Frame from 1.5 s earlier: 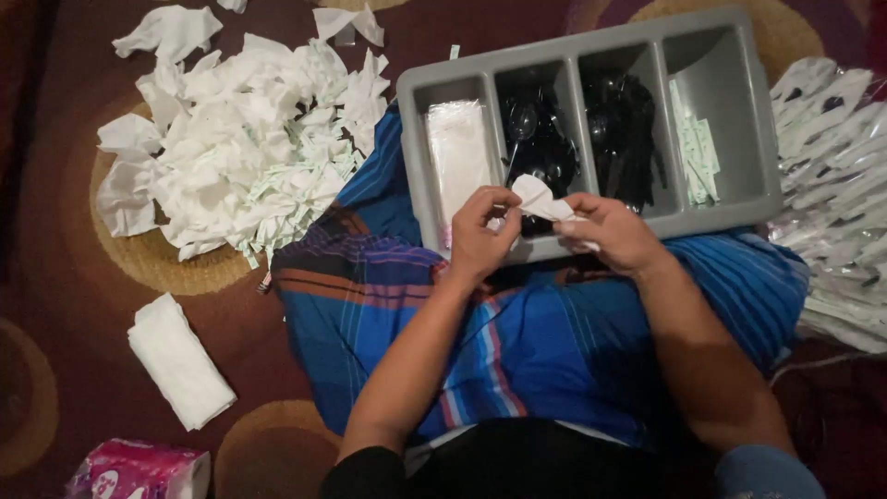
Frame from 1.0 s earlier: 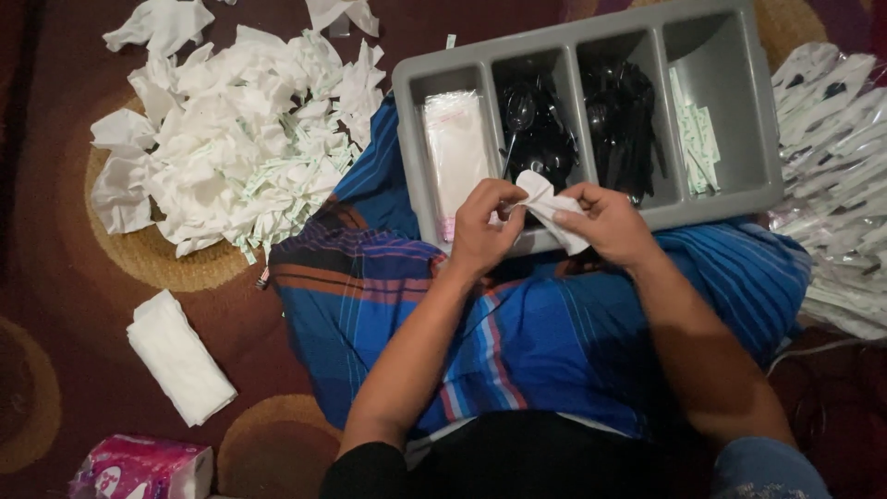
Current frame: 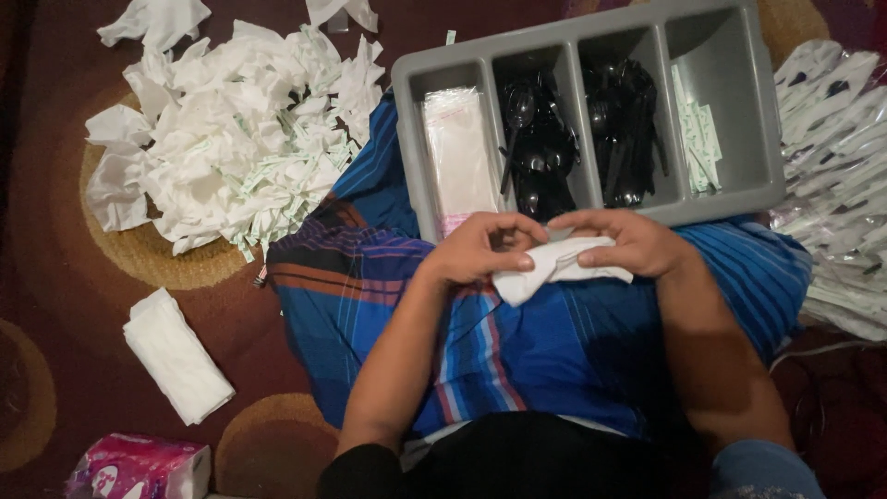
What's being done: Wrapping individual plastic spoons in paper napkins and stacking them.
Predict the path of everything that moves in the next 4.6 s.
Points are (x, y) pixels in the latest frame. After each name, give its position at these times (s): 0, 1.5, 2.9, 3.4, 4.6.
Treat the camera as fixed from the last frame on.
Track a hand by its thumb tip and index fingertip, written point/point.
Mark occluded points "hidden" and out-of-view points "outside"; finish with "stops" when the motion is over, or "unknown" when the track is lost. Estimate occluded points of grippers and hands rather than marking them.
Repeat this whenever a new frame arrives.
white paper napkin: (560, 263) (582, 256) (572, 195) (503, 204) (455, 165)
left hand: (530, 264)/(541, 234) (535, 278)/(556, 208) (508, 211)/(541, 225) (484, 205)/(483, 197) (445, 169)/(437, 147)
right hand: (585, 260)/(557, 224) (604, 263)/(578, 211) (609, 233)/(606, 185) (560, 234)/(553, 192) (532, 166)/(545, 177)

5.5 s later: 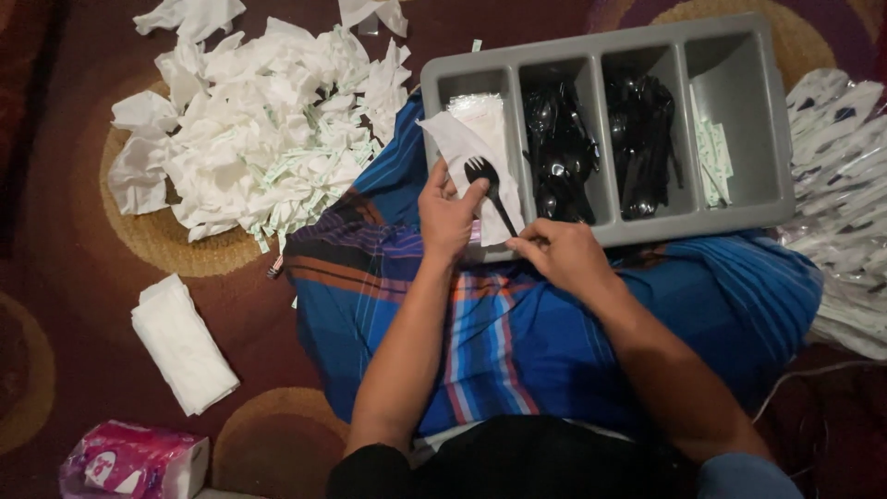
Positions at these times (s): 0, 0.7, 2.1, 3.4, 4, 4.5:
white paper napkin: (470, 169) (498, 183) (517, 212) stops
black plastic fork: (492, 194) (516, 214) (521, 235) (519, 221) (533, 249) (532, 254)
left hand: (484, 182)/(457, 151) (509, 201)/(479, 157) (499, 196)/(505, 179) (487, 186)/(483, 180) (523, 219)/(520, 207) (506, 199)/(495, 182)
right hand: (514, 246)/(524, 241) (521, 238)/(522, 214) (522, 247)/(527, 196) (530, 243)/(530, 202) (529, 238)/(535, 194) (524, 242)/(533, 192)

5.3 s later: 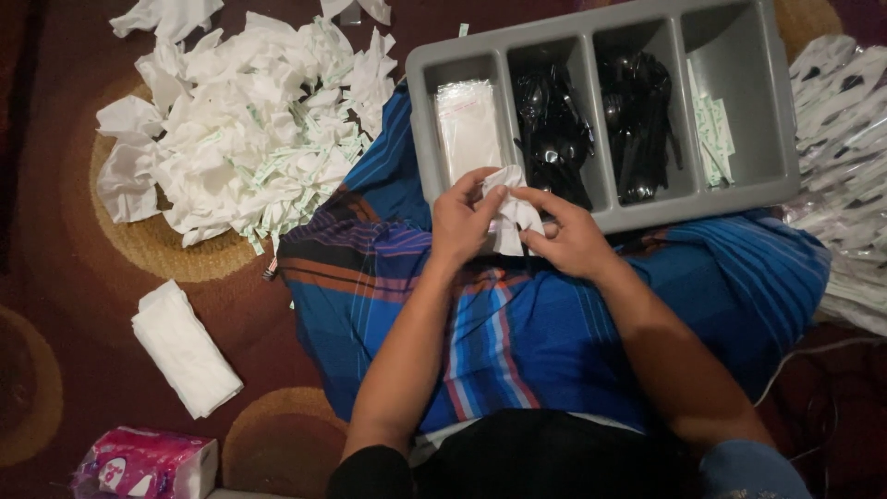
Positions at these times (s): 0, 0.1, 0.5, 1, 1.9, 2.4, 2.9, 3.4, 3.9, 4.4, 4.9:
white paper napkin: (511, 209) (512, 210) (517, 208) (517, 211) (516, 212) (513, 221) (501, 204) (499, 205) (502, 224) (518, 196) (543, 174)
black plastic fork: (524, 245) (524, 246) hidden hidden hidden hidden (521, 222) (515, 220) (514, 241) (522, 222) (535, 220)
left hand: (503, 191)/(497, 171) (496, 187)/(494, 176) (506, 191)/(503, 183) (513, 192)/(516, 183) (498, 192)/(498, 175) (513, 203)/(506, 191) (488, 182)/(484, 182) (486, 183)/(481, 180) (499, 192)/(495, 188) (509, 195)/(498, 183) (528, 211)/(529, 201)
right hand: (522, 234)/(515, 189) (523, 232)/(515, 190) (527, 228)/(518, 189) (526, 230)/(517, 196) (527, 232)/(517, 203) (525, 241)/(511, 221) (535, 222)/(535, 201) (530, 228)/(539, 241) (526, 254)/(514, 211) (529, 238)/(526, 186) (537, 217)/(545, 169)

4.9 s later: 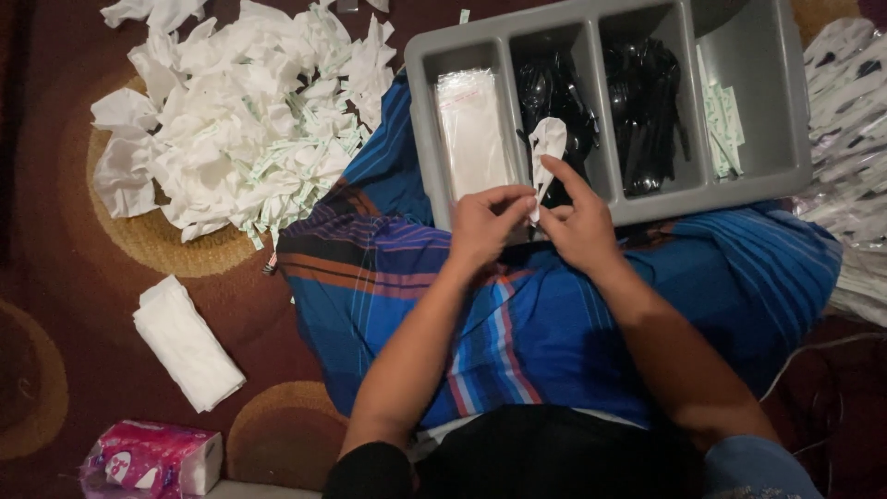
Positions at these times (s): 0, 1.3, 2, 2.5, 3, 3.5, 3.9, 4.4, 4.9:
white paper napkin: (545, 164) (540, 168) (520, 190) (522, 195) (524, 195) (526, 193) (531, 187) (734, 112) (844, 113)
black plastic fork: (536, 211) hidden hidden hidden hidden hidden hidden (695, 175) (780, 174)
left hand: (530, 202)/(530, 191) (528, 191)/(520, 175) (508, 178)/(515, 167) (513, 183)/(510, 160) (514, 182)/(514, 157) (521, 186)/(522, 167) (528, 184)/(526, 162) (615, 141)/(619, 118) (567, 169)/(570, 159)
right hand: (539, 208)/(546, 158) (543, 199)/(546, 161) (532, 220)/(521, 188) (534, 221)/(523, 185) (534, 222)/(524, 182) (538, 220)/(530, 177) (540, 221)/(532, 176) (721, 156)/(750, 96) (816, 157)/(872, 95)

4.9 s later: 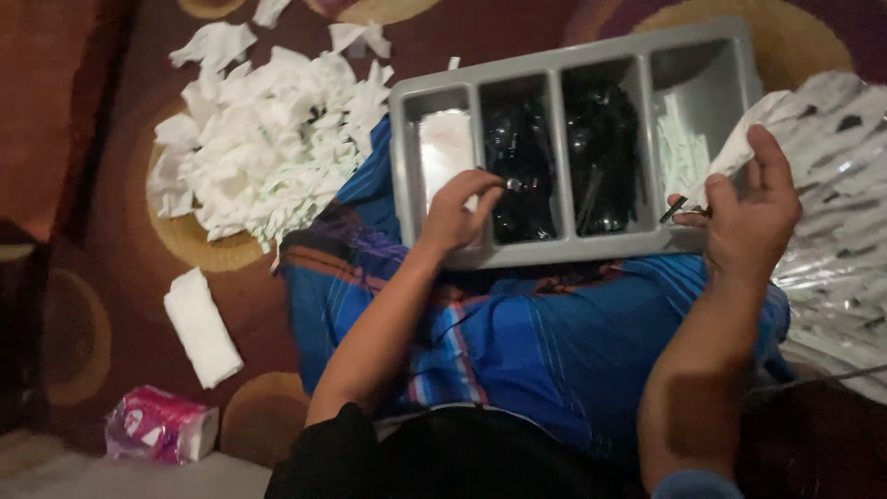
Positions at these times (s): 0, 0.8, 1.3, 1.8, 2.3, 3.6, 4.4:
white paper napkin: (735, 147) (829, 158) (801, 145) (750, 147) (526, 180) (522, 189) (513, 196)
black plastic fork: (686, 202) (770, 184) (755, 176) (702, 182) (513, 240) hidden hidden
paper-wrapped toothpick: hidden hidden hidden hidden (490, 218) (505, 232) (501, 235)
left hand: (496, 195)/(499, 186) (657, 177)/(654, 173) (664, 163)/(660, 172) (641, 155)/(638, 144) (490, 233)/(487, 220) (497, 237)/(499, 230) (496, 240)/(497, 234)
right hand: (715, 187)/(756, 131) (826, 176)/outside (806, 156)/(849, 122) (750, 161)/(798, 122) (527, 222)/(534, 176) (518, 222)/(527, 181) (505, 252)/(519, 187)

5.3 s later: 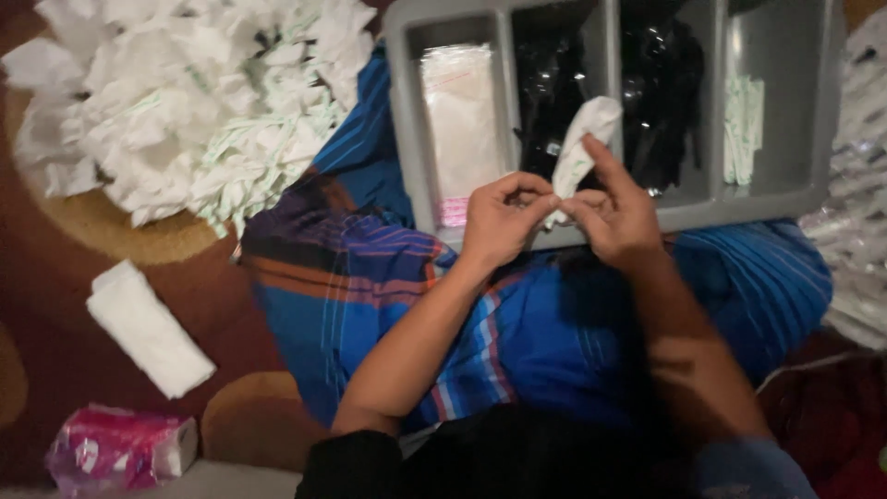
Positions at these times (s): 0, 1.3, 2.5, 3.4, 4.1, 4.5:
white paper napkin: (581, 152) (592, 143) (600, 148) (517, 222) (526, 216) (529, 214)
paper-wrapped toothpick: (563, 198) (562, 196) (569, 200) (524, 255) (532, 246) (535, 242)
clear plastic sleeve: hidden (451, 129) (540, 153) (479, 163) (497, 169) (497, 171)
left hand: (557, 202)/(550, 191) (481, 147)/(479, 112) (543, 222)/(542, 212) (493, 176)/(484, 170) (512, 199)/(503, 183) (514, 209)/(508, 193)
right hand: (567, 205)/(592, 142) (558, 201)/(602, 126) (568, 207)/(616, 132) (533, 266)/(516, 209) (538, 258)/(547, 188) (546, 255)/(565, 169)

